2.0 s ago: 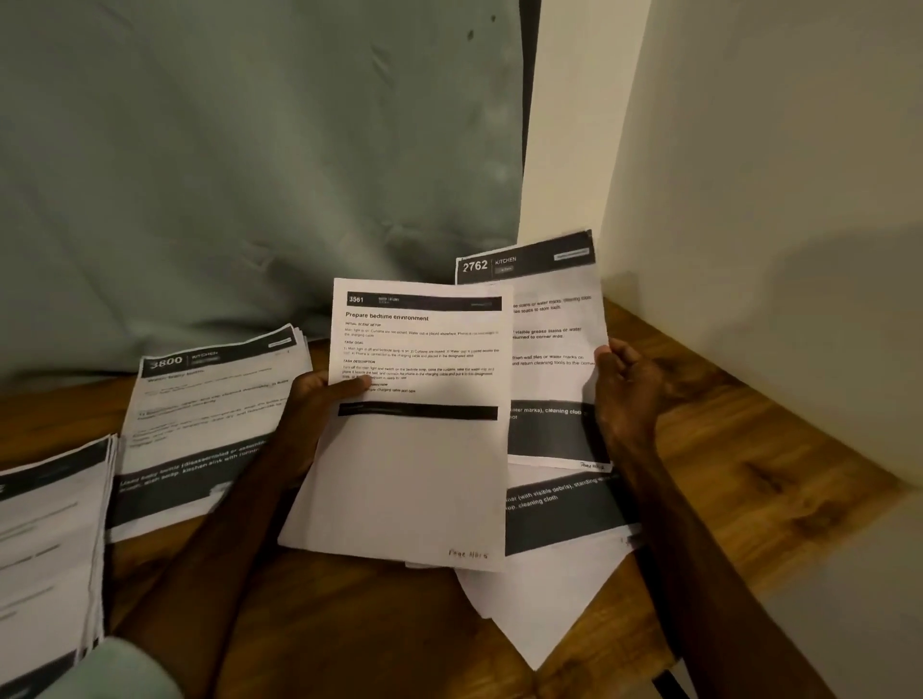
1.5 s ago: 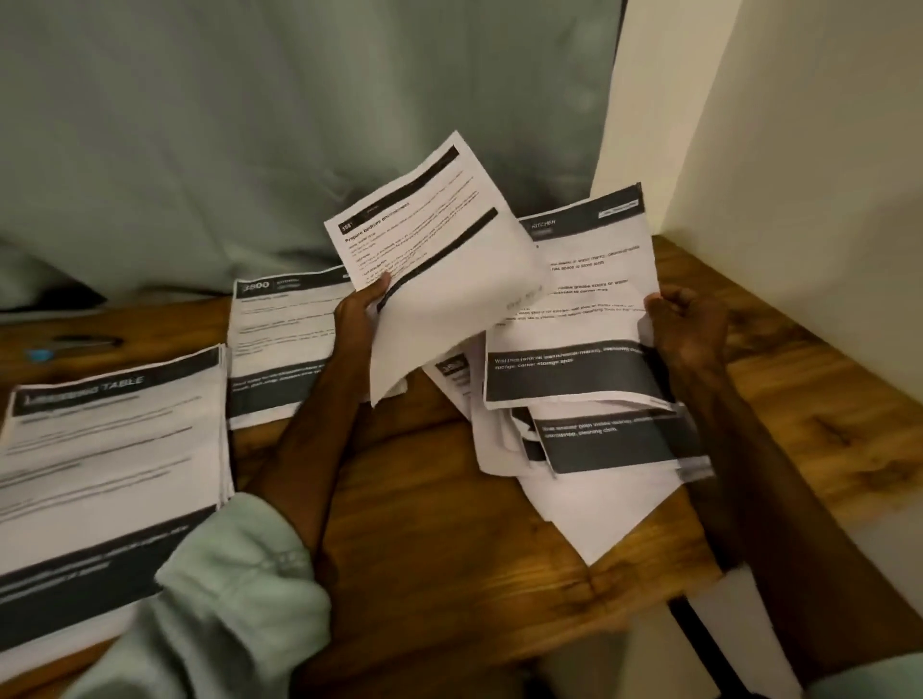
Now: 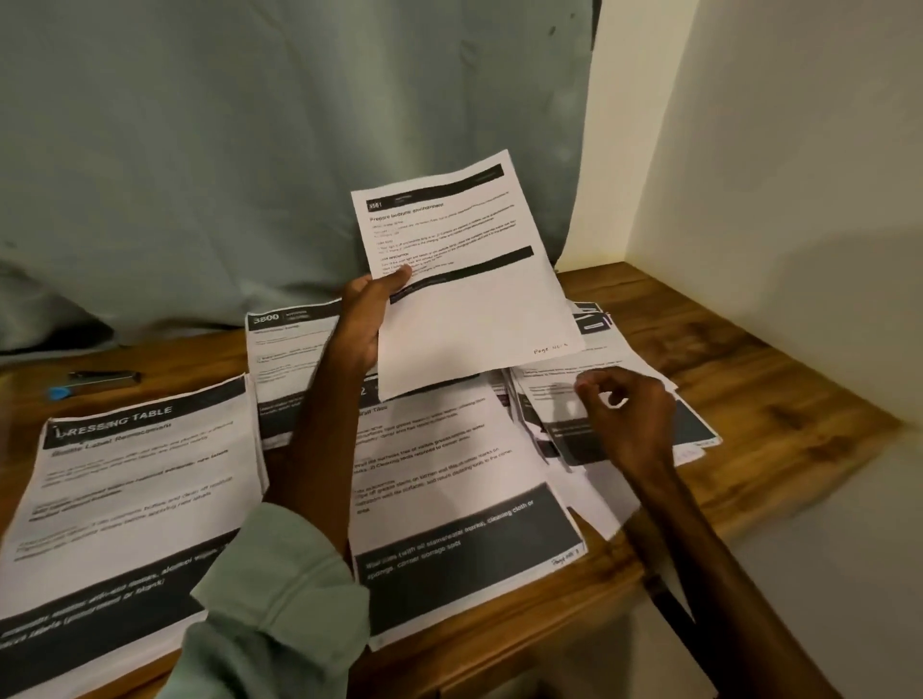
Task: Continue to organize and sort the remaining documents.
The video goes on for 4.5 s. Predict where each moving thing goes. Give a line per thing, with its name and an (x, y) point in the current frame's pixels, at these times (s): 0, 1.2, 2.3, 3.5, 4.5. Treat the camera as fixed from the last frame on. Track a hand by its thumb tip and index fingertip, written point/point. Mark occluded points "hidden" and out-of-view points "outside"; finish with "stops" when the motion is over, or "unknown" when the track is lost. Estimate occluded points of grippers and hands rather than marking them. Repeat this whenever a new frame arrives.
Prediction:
bedtime environment printed sheet: (459, 274) (454, 321) (388, 267) (448, 306) (435, 295)
printed sheet 2104: (598, 382) (610, 350) (576, 308) (457, 482) (457, 482)
left hand: (412, 274)/(409, 267) (419, 316)/(409, 314) (368, 292)/(361, 288) (405, 304)/(398, 299) (395, 307)/(390, 303)
right hand: (578, 381)/(580, 381) (664, 335)/(661, 340) (630, 305)/(637, 291) (621, 370)/(646, 368) (641, 366)/(675, 358)

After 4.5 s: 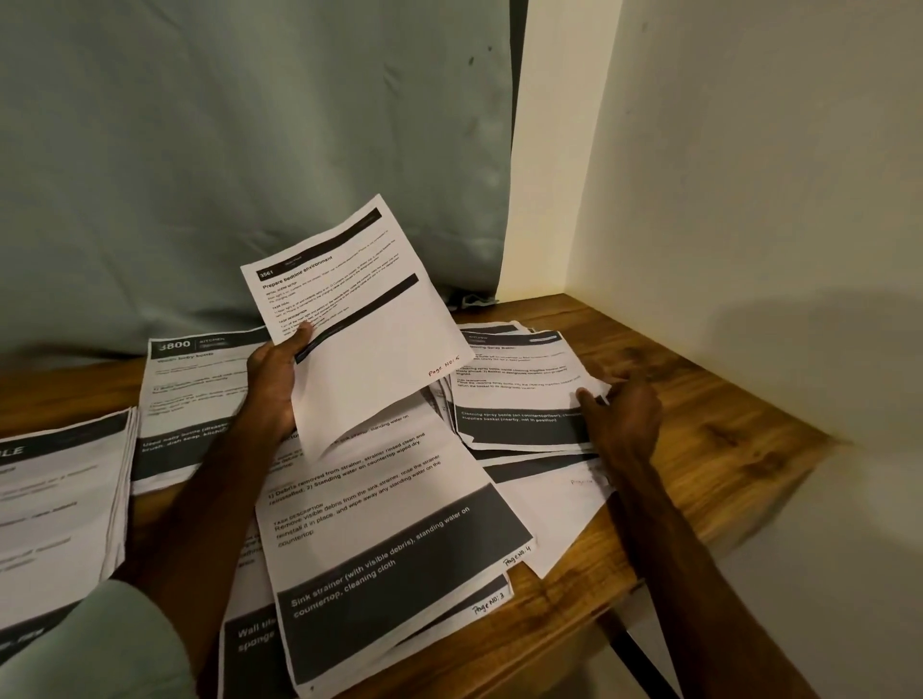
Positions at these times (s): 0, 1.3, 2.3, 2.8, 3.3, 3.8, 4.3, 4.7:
bedtime environment printed sheet: (361, 317) (366, 321) (363, 320) (341, 294) (319, 284) (340, 305) (364, 325) (357, 328)
cleaning spray printed sheet: (519, 386) (519, 386) (522, 370) (528, 311) (393, 457) (383, 513) stops
instant coffee sheet 2437: hidden hidden hidden (508, 391) (508, 391) (508, 391) (508, 391) (531, 368)
left hand: (314, 329)/(310, 326) (318, 331)/(315, 329) (317, 330)/(314, 324) (307, 309)/(308, 310) (281, 300)/(278, 295) (303, 323)/(300, 317) (319, 329)/(316, 324) (315, 329)/(313, 326)
right hand: (578, 387)/(611, 379) (571, 378)/(617, 375) (594, 374)/(605, 372) (612, 340)/(622, 334) (503, 423)/(502, 414) (529, 395)/(536, 405) (567, 389)/(585, 395) (615, 373)/(608, 392)

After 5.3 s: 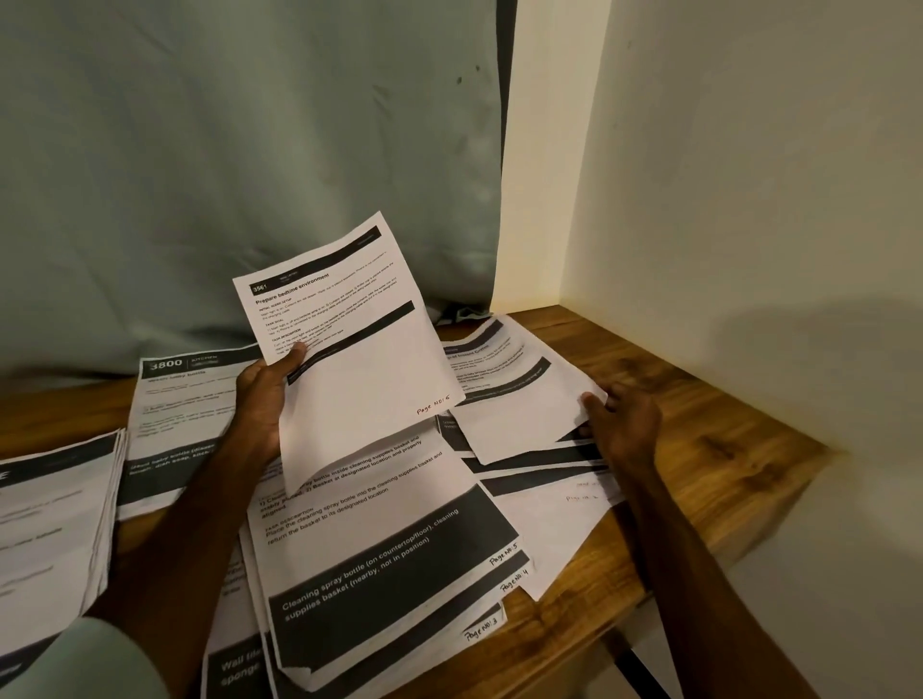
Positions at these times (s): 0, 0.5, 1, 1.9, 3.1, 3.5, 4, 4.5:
bedtime environment printed sheet: (350, 343) (349, 339) (318, 311) (310, 311) (359, 318) (363, 327) stops
instant coffee sheet 2437: (516, 386) (517, 340) (424, 386) (346, 511) (367, 542) stops
printed sheet 1623: hidden hidden hidden (489, 409) (489, 409) (489, 409) (495, 398) (505, 393)
left hand: (305, 349)/(303, 344) (305, 346)/(304, 340) (286, 335)/(283, 330) (271, 341)/(263, 336) (311, 338)/(308, 330) (317, 345)/(312, 340) stops
right hand: (586, 392)/(601, 381) (603, 374)/(610, 364) (554, 397)/(561, 378) (512, 449)/(496, 464) (544, 429)/(543, 432) (522, 408)/(571, 421) (535, 406)/(573, 411) (568, 395)/(580, 402)

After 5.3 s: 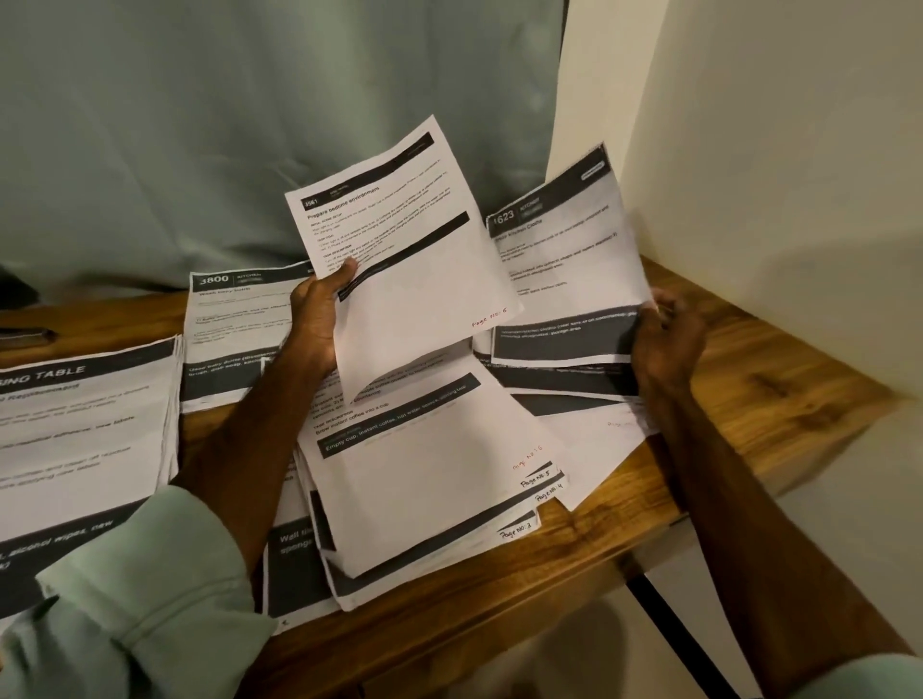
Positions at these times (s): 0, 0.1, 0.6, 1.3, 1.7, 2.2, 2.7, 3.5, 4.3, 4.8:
bedtime environment printed sheet: (401, 257) (402, 256) (400, 258) (433, 285) (433, 285) (431, 286) (431, 284) (425, 276) stops
printed sheet 1623: (565, 267) (565, 259) (556, 244) (558, 318) (567, 263) (571, 262) (571, 260) (570, 253) (563, 243) (557, 250)
left hand: (358, 267)/(356, 262) (357, 267)/(355, 262) (356, 268)/(353, 263) (379, 272)/(376, 264) (380, 272)/(377, 264) (381, 275)/(377, 266) (380, 276)/(377, 268) (375, 273)/(371, 267) stops
right hand: (648, 299)/(648, 294) (636, 305)/(638, 292) (623, 310)/(619, 288) (592, 328)/(600, 318) (621, 299)/(633, 289) (620, 302)/(633, 294) (624, 303)/(634, 299) (630, 301)/(642, 295) (621, 301)/(627, 287) (623, 312)/(621, 285)

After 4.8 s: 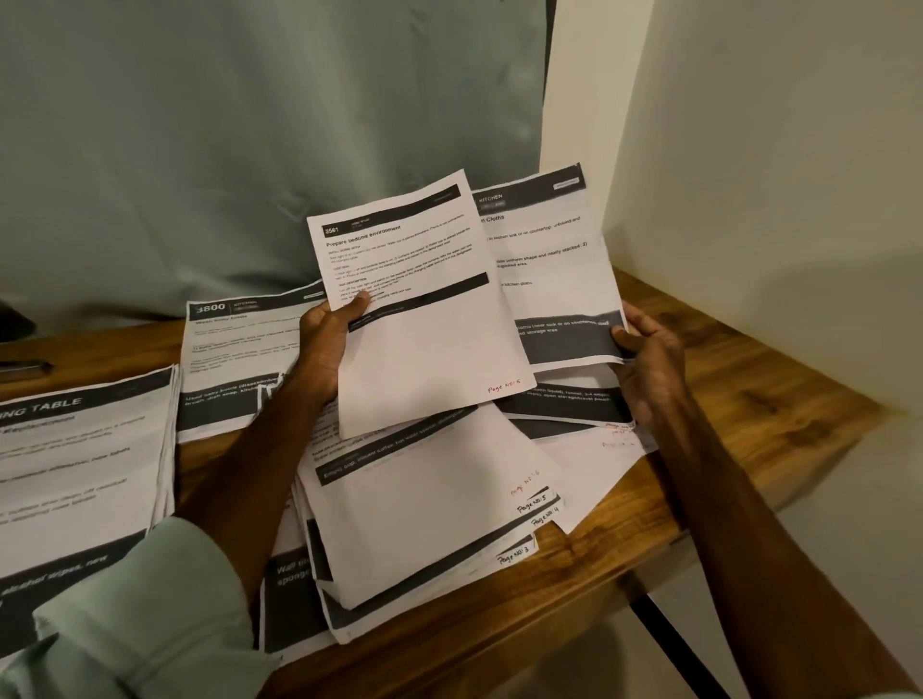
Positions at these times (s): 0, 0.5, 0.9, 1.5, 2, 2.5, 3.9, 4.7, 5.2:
bedtime environment printed sheet: (418, 303) (415, 306) (411, 299) (410, 286) (421, 303) (427, 315) (340, 270) (356, 328) (332, 403)
instant coffee sheet 2437: (418, 478) (418, 478) (418, 478) (418, 478) (418, 478) (499, 491) (562, 255) (426, 219) (400, 339)
printed sheet 1623: (548, 274) (551, 268) (540, 299) (391, 470) stops
left hand: (370, 298)/(365, 292) (368, 296)/(365, 289) (367, 286)/(370, 286) (364, 279)/(364, 281) (376, 296)/(376, 297) (377, 298)/(376, 301) (295, 269)/(303, 272) (312, 287)/(320, 287) (355, 302)/(357, 300)
right hand: (614, 333)/(611, 306) (620, 348)/(616, 312) (613, 344)/(597, 308) (492, 385)/(475, 383) (508, 444)/(497, 410) (504, 406)/(514, 406) (651, 277)/(658, 280) (515, 239)/(525, 241) (484, 327)/(496, 325)

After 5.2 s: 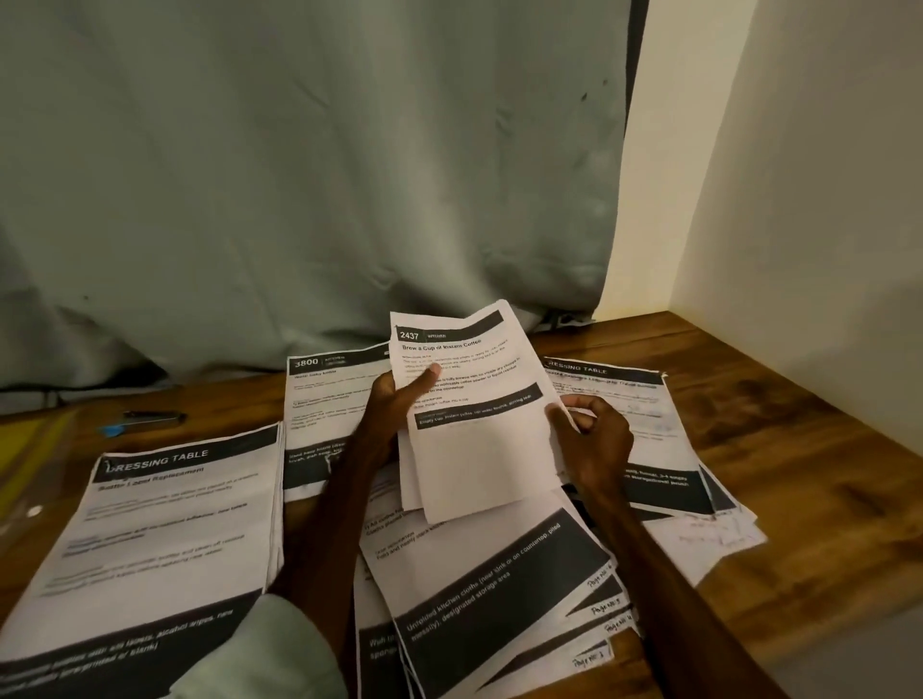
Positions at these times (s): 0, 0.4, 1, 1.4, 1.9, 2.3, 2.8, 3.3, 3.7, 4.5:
instant coffee sheet 2437: (473, 408) (389, 348) (435, 352) (491, 394) (498, 398) (488, 385) (482, 385) (481, 386) (481, 386) (480, 375)
dressing table sheet with smileys: (642, 432) (642, 432) (642, 432) (642, 432) (647, 399) (692, 336) (694, 304) (690, 286) (686, 292) (670, 325)
left hand: (434, 375)/(434, 369) (352, 350)/(342, 343) (395, 353)/(392, 347) (447, 369)/(446, 363) (451, 372)/(451, 366) (445, 364)/(446, 357) (438, 360)/(441, 352) (435, 359)/(438, 349) stops
right hand: (555, 405)/(567, 401) (562, 396)/(564, 392) (617, 418)/(626, 403) (633, 437)/(682, 415) (683, 410)/(686, 417) (729, 357)/(712, 352) (738, 335)/(725, 329) (734, 332)/(719, 328) (737, 335)/(721, 326) (726, 340)/(710, 331)

